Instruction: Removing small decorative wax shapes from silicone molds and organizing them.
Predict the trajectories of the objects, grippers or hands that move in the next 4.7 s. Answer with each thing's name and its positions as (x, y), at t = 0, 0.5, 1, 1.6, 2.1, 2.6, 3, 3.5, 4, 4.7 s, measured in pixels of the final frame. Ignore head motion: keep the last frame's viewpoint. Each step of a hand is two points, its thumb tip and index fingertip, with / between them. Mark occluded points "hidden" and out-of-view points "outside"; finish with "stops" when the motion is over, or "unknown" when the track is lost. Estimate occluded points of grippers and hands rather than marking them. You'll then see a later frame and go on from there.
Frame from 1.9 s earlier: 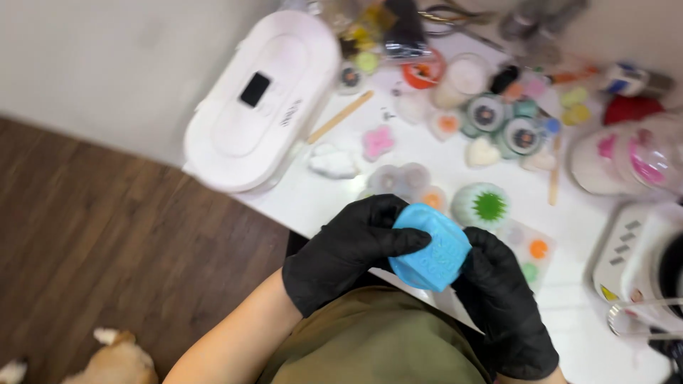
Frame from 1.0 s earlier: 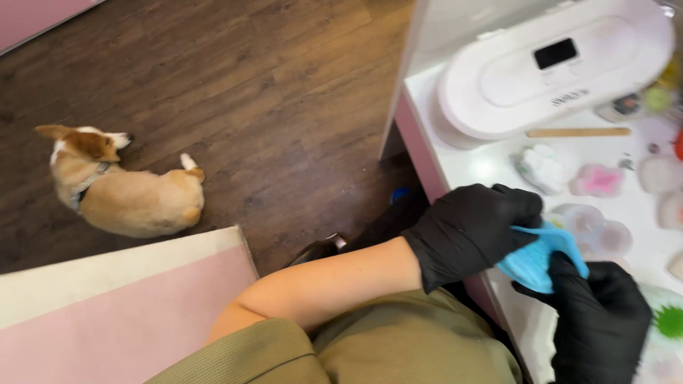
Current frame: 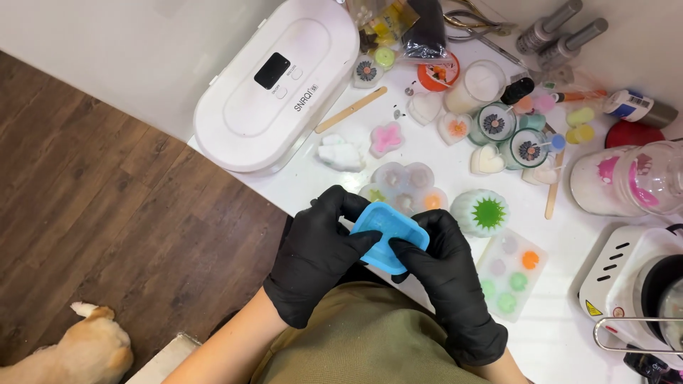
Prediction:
blue square silicone mold: (388, 238) (369, 224) (279, 94) (276, 73) stops
rectangular six-cavity silicone mold: (510, 274) (510, 274) (510, 274) (510, 274) (510, 274) (510, 274) (510, 274) (510, 274) (510, 274) (533, 285)
left hand: (379, 235)/(364, 212) (349, 207)/(341, 203) (254, 84)/(213, 60) (293, 206)/(293, 173) (257, 234)/(265, 238) (229, 197)/(230, 184) (231, 213)/(234, 195) (418, 236)/(462, 231) (469, 309)/(503, 321) (493, 247)/(534, 251)
right hand: (399, 245)/(407, 230) (410, 251)/(407, 220) (451, 257)/(446, 222) (453, 257)/(441, 231) (449, 258)/(441, 234) (436, 264)/(429, 241) (435, 262)/(422, 241) (480, 315)/(471, 294) (500, 316)/(527, 287) (468, 307)/(507, 270)

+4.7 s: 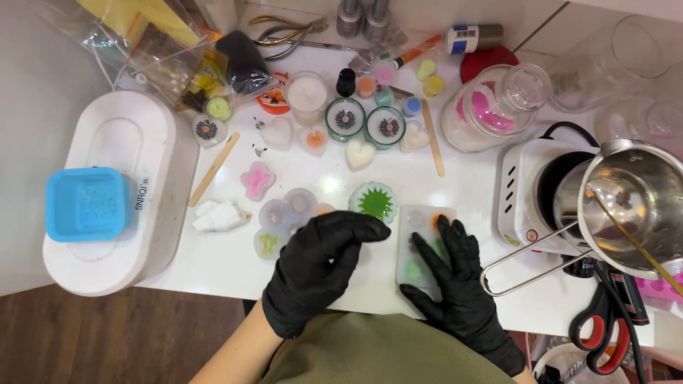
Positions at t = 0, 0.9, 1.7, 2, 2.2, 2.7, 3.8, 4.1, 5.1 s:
rectangular six-cavity silicone mold: (425, 247) (416, 227) (431, 224) (429, 236) (436, 245) (437, 215) (357, 210) (378, 190) (377, 182)
small grey-white wax flower: (415, 220) (415, 220) (415, 220) (418, 211) (424, 224) (439, 184) hidden hidden hidden
left hand: (352, 245)/(379, 233) (320, 222)/(341, 209) (391, 278)/(405, 241) (383, 259)/(396, 229) (385, 254)/(400, 234) (384, 240)/(386, 196) (312, 174)/(378, 170) (310, 160)/(388, 153) (314, 173)/(379, 145)
right hand: (403, 288)/(413, 238) (395, 261)/(423, 201) (486, 233)/(515, 197) (487, 245)/(483, 214) (476, 259)/(470, 240) (474, 207)/(457, 193) (391, 234)/(384, 205) (410, 242)/(398, 216) (442, 223)/(446, 191)

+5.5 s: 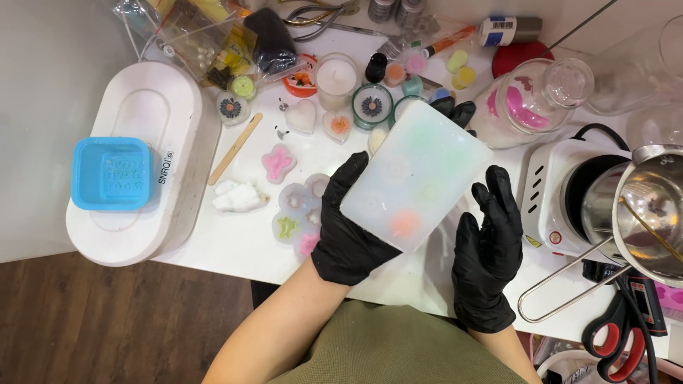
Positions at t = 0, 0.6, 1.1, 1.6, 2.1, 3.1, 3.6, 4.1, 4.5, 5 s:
rectangular six-cavity silicone mold: (416, 175) (469, 218) (457, 204) (423, 205) (411, 193) (412, 193) (413, 192) (420, 174) (414, 171) (412, 176)
small grey-white wax flower: hidden hidden (472, 243) (430, 245) (421, 236) (421, 236) (422, 235) (438, 213) (434, 212) (432, 217)
left hand: (374, 171)/(411, 144) (492, 231)/(472, 138) (426, 198)/(425, 160) (400, 183)/(400, 170) (381, 169)/(386, 158) (376, 170)/(380, 159) (389, 178)/(388, 157) (424, 225)/(394, 137) (420, 225)/(391, 135) (418, 228)/(389, 138)
right hand: (465, 220)/(477, 187) (536, 185)/(467, 126) (553, 185)/(477, 133) (469, 206)/(464, 186) (448, 232)/(441, 202) (439, 248)/(440, 207) (442, 250)/(442, 206) (452, 227)/(447, 188) (451, 230)/(450, 212) (450, 237)/(453, 225)

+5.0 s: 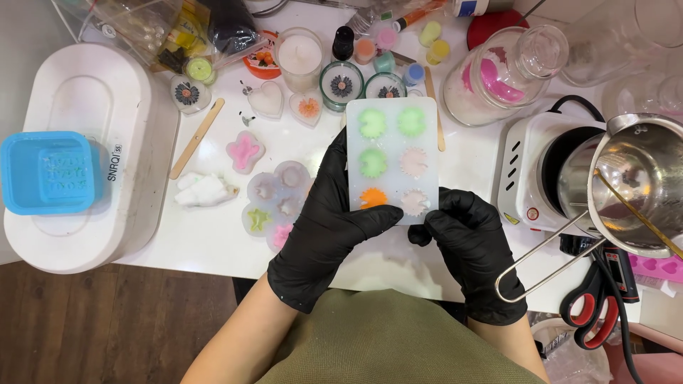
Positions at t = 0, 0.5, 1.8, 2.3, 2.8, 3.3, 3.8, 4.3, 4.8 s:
rectangular six-cavity silicone mold: (393, 160) (393, 165) (403, 167) (406, 170) (406, 171) (409, 170) (408, 172) (396, 173) (399, 177)
small grey-white wax flower: (414, 202) (415, 208) (424, 209) (426, 213) (427, 215) (431, 216) (430, 219) (418, 218) (418, 221)
left hand: (399, 217)/(365, 120) (396, 221)/(365, 123) (400, 224)/(370, 124) (401, 227)/(379, 128) (400, 232)/(378, 127) (404, 241)/(373, 128) (401, 243)/(372, 130) (395, 240)/(365, 130) (397, 244)/(364, 131)
right hand: (434, 220)/(436, 208) (435, 225)/(434, 209) (441, 229)/(440, 205) (445, 236)/(443, 206) (443, 237)/(440, 205) (450, 237)/(444, 207) (450, 236)/(442, 204) (445, 235)/(430, 202) (449, 209)/(442, 194)

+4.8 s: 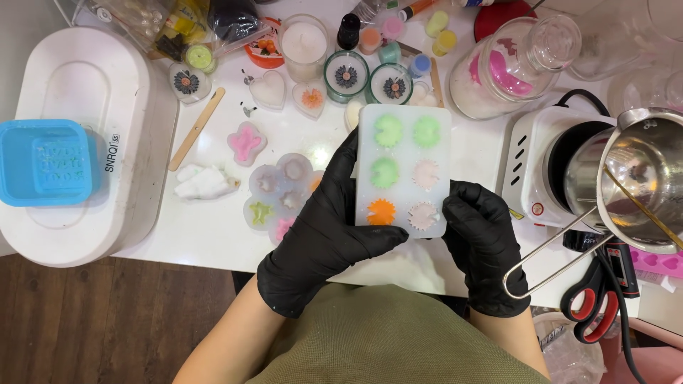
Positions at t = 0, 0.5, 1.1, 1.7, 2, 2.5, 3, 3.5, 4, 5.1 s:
rectangular six-cavity silicone mold: (403, 171) (404, 169) (397, 157) (380, 135) (374, 130) (377, 132) (380, 133) (382, 136) (382, 138) (388, 139)
small grey-white wax flower: (423, 215) (424, 214) (419, 201) (404, 175) (402, 168) (407, 171) (408, 174) (408, 174) (407, 174) (416, 174)
left hand: (404, 239)/(371, 124) (403, 237)/(373, 122) (398, 224)/(369, 116) (389, 196)/(349, 98) (387, 193)/(339, 95) (389, 196)/(342, 96) (388, 195)/(345, 98) (388, 198)/(348, 98) (389, 196)/(349, 98) (399, 200)/(354, 99)
right hand: (452, 204)/(445, 188) (451, 202)/(435, 184) (447, 189)/(426, 176) (430, 182)/(445, 171) (414, 188)/(432, 159) (404, 189)/(428, 160) stops

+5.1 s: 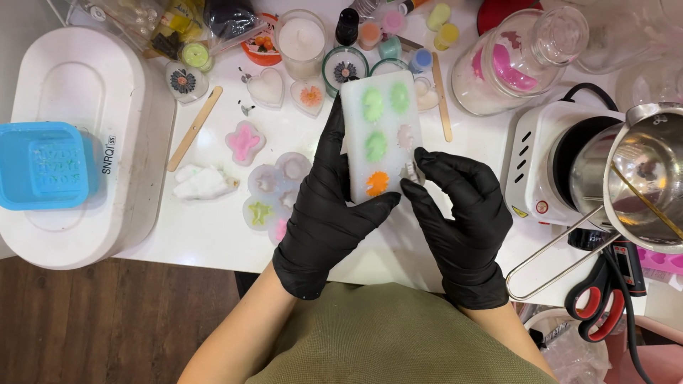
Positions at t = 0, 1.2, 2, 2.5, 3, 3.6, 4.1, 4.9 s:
rectangular six-cavity silicone mold: (383, 137) (375, 145) (323, 132) (307, 137) (428, 221) (420, 227) stops
small grey-white wax flower: (413, 172) (427, 162) (464, 157) (442, 132) (493, 145) (455, 158) (439, 162) (416, 173)
left hand: (395, 199)/(348, 95) (402, 203)/(338, 105) (358, 199)/(282, 93) (341, 207)/(261, 96) (418, 270)/(417, 169) (364, 197)/(359, 159) (280, 117)/(244, 68) (243, 107)/(239, 96)
right hand: (405, 185)/(423, 156) (428, 173)/(437, 161) (471, 160)/(461, 149) (458, 133)/(446, 120) (515, 146)/(505, 130) (467, 159)/(468, 135) (441, 169)/(442, 155) (423, 185)/(418, 158)

